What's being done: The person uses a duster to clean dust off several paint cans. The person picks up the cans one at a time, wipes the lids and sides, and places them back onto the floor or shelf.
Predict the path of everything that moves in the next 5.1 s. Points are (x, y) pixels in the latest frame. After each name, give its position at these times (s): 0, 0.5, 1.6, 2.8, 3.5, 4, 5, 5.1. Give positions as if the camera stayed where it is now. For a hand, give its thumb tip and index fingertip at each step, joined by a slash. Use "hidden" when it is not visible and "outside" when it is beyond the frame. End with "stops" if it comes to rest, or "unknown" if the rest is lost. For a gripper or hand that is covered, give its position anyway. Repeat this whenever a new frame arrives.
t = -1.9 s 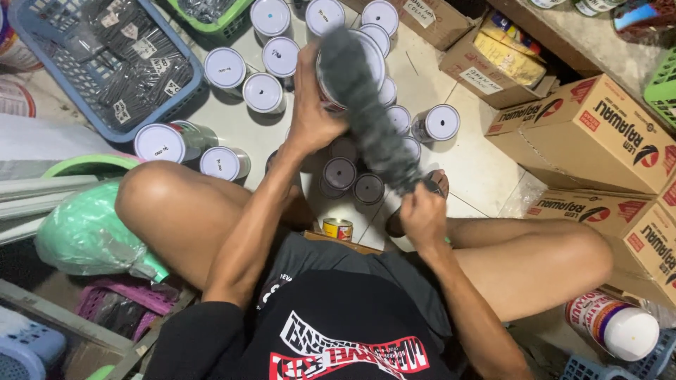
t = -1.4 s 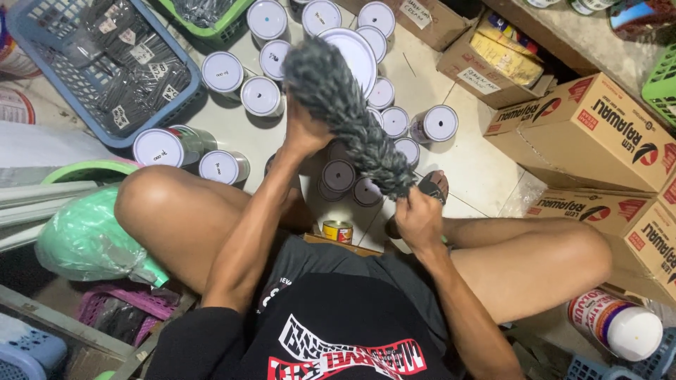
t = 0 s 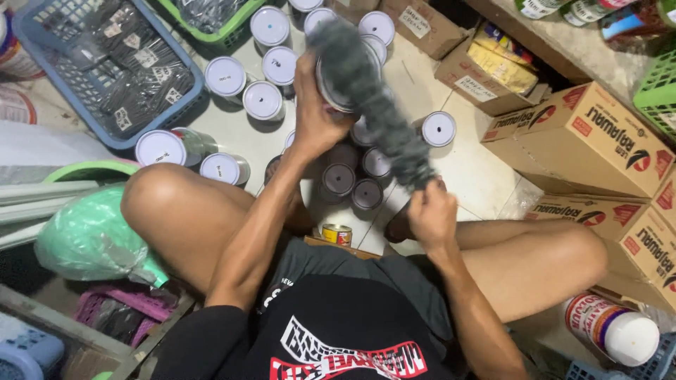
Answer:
gray fluffy duster: (374, 108) (334, 136) (364, 116) (349, 160) (406, 175) stops
red and green Nippon Paint can: (346, 79) (340, 69) (336, 80) (359, 89) (472, 113) (570, 82) (580, 64) (578, 64)
left hand: (354, 113)/(326, 67) (367, 99)/(326, 42) (344, 123)/(321, 91) (394, 114)/(358, 46) (497, 95)/(494, 78) (627, 55)/(613, 40) (623, 36)/(626, 17) (621, 37)/(622, 18)
right hand: (418, 190)/(422, 198) (399, 193)/(400, 204) (397, 197)/(401, 202) (384, 162)/(393, 146) (550, 115)/(511, 95) outside/(663, 64) (637, 67)/(629, 57) (634, 68)/(626, 58)

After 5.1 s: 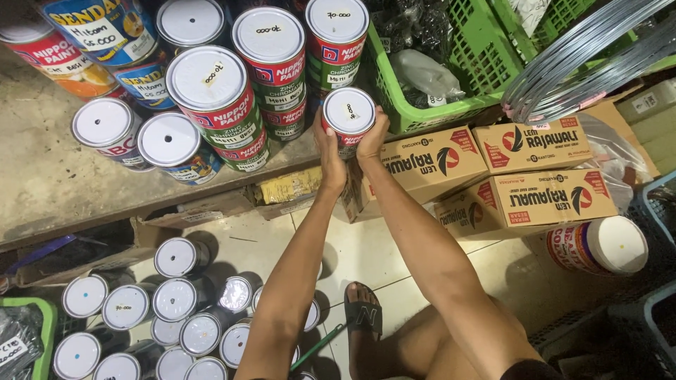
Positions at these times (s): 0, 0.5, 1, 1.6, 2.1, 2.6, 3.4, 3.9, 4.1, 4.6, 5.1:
red and green Nippon Paint can: (348, 121) (345, 122) (345, 110) (346, 106) stops
left hand: (328, 128)/(320, 107) (327, 129)/(319, 108) (338, 132)/(322, 116) (337, 131)/(320, 114) (312, 154)/(308, 139) (183, 347)/(172, 329) outside outside outside outside outside
right hand: (374, 108)/(364, 103) (369, 109)/(363, 103) (375, 100)/(366, 96) (370, 103)/(367, 94) (377, 111)/(378, 105) (248, 275)/(242, 259) outside/(181, 378) outside/(194, 366) outside/(187, 363) outside outside

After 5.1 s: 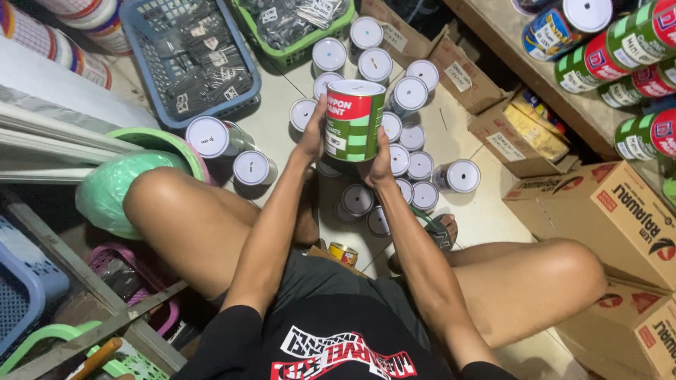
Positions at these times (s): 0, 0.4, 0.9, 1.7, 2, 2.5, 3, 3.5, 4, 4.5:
gray fluffy duster: (354, 171) (354, 171) (376, 184) (455, 112) (387, 129) (385, 125) (400, 143) (400, 134) (376, 139) (389, 132)
red and green Nippon Paint can: (352, 120) (360, 145) (348, 131) (341, 116) (332, 118) (331, 119) (357, 127) (353, 130) (342, 124) (347, 121)
left hand: (324, 96)/(347, 90) (330, 119)/(356, 121) (315, 113)/(346, 120) (307, 100)/(334, 100) (298, 102)/(323, 98) (297, 100)/(325, 97) (330, 110)/(351, 109) (326, 113)/(347, 109) (315, 104)/(337, 98) (322, 108)/(340, 107)
right hand: (380, 128)/(361, 110) (390, 140)/(356, 135) (395, 171)/(404, 167) (463, 180)/(470, 162) (410, 200)/(409, 202) (406, 194)/(403, 196) (418, 201)/(416, 205) (411, 212)/(406, 209) (403, 213)/(396, 205) (409, 208)/(404, 208)

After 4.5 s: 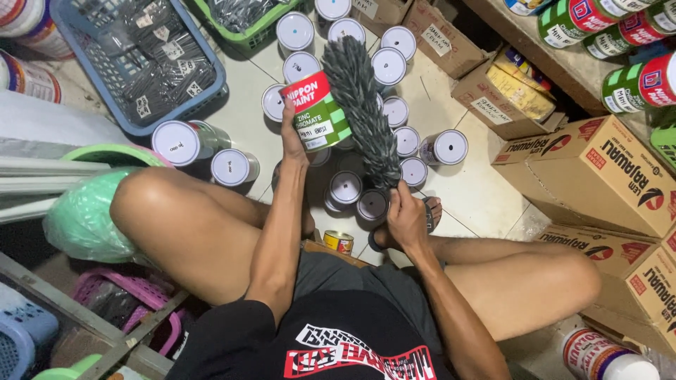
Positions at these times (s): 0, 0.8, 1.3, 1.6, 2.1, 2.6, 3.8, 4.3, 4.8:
gray fluffy duster: (364, 116) (366, 140) (371, 137) (357, 144) (372, 153) (389, 129) (408, 126) (414, 122) (357, 131)
red and green Nippon Paint can: (318, 112) (319, 119) (324, 119) (314, 120) (324, 114) (341, 110) (351, 106) (348, 101) (331, 73)
left hand: (289, 102)/(309, 98) (299, 99)/(319, 106) (312, 102)/(318, 98) (303, 100)/(305, 90) (298, 94)/(310, 82) (325, 87)/(330, 76) (334, 75)/(345, 83) (330, 79)/(339, 73) (306, 68)/(344, 73)
right hand: (394, 195)/(389, 196) (390, 209)/(392, 221) (392, 207)/(393, 220) (388, 210)/(389, 222) (390, 206)/(387, 208) (401, 206)/(393, 205) (414, 200)/(407, 210) (407, 206)/(398, 214) (391, 209)/(389, 211)

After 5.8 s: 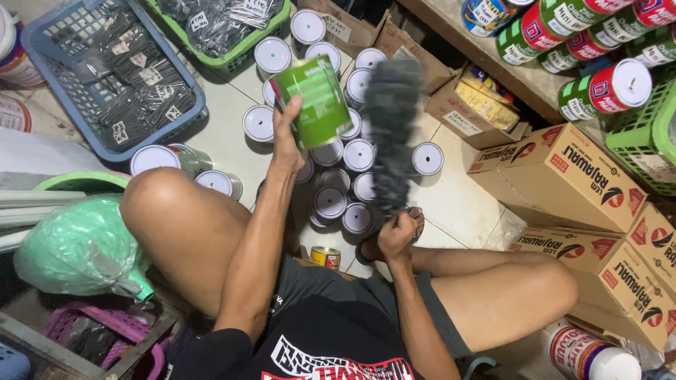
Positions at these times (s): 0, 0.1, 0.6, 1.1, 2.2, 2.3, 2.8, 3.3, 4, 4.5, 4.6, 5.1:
gray fluffy duster: (392, 139) (357, 133) (361, 187) (371, 176) (396, 121) (354, 143) (362, 144) (353, 141) (360, 138) (383, 137) (343, 154) (355, 144)
red and green Nippon Paint can: (313, 102) (313, 111) (336, 127) (337, 118) (327, 108) (323, 111) (325, 107) (324, 109) (332, 118) (330, 107) (325, 99) (334, 113)
left hand: (302, 87)/(300, 80) (308, 97)/(299, 86) (322, 124)/(324, 91) (337, 136)/(317, 84) (342, 131)/(304, 81) (339, 133)/(303, 84) (345, 133)/(311, 82) (338, 131)/(301, 84) (342, 145)/(320, 102) (342, 131)/(304, 80) (344, 130)/(299, 80) (347, 140)/(309, 84)
right hand: (392, 211)/(387, 221) (383, 209)/(379, 216) (372, 210)/(368, 218) (372, 213)/(370, 211) (412, 206)/(411, 218) (395, 215)/(395, 226) (403, 214)/(401, 214) (405, 208)/(402, 200) (406, 204)/(403, 198) (412, 212)/(410, 208) (410, 213)/(407, 209) (415, 206)/(411, 207)

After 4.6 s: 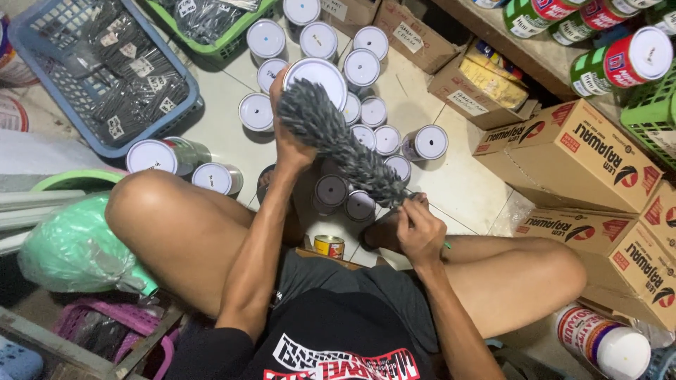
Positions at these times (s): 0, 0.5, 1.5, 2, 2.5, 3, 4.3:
gray fluffy duster: (341, 145) (354, 134) (338, 146) (344, 141) (332, 182) (328, 199) (328, 199)
red and green Nippon Paint can: (316, 91) (326, 105) (328, 104) (333, 103) (364, 122) (444, 162) (674, 103)
left hand: (337, 123)/(287, 72) (342, 133)/(299, 76) (343, 132)/(302, 81) (349, 132)/(309, 78) (380, 133)/(348, 77) (436, 130)/(448, 126) outside/(667, 53)
right hand: (410, 204)/(408, 200) (416, 198)/(411, 199) (412, 200)/(406, 202) (410, 202)/(406, 202) (383, 185)/(390, 174) (482, 157)/(449, 136) outside

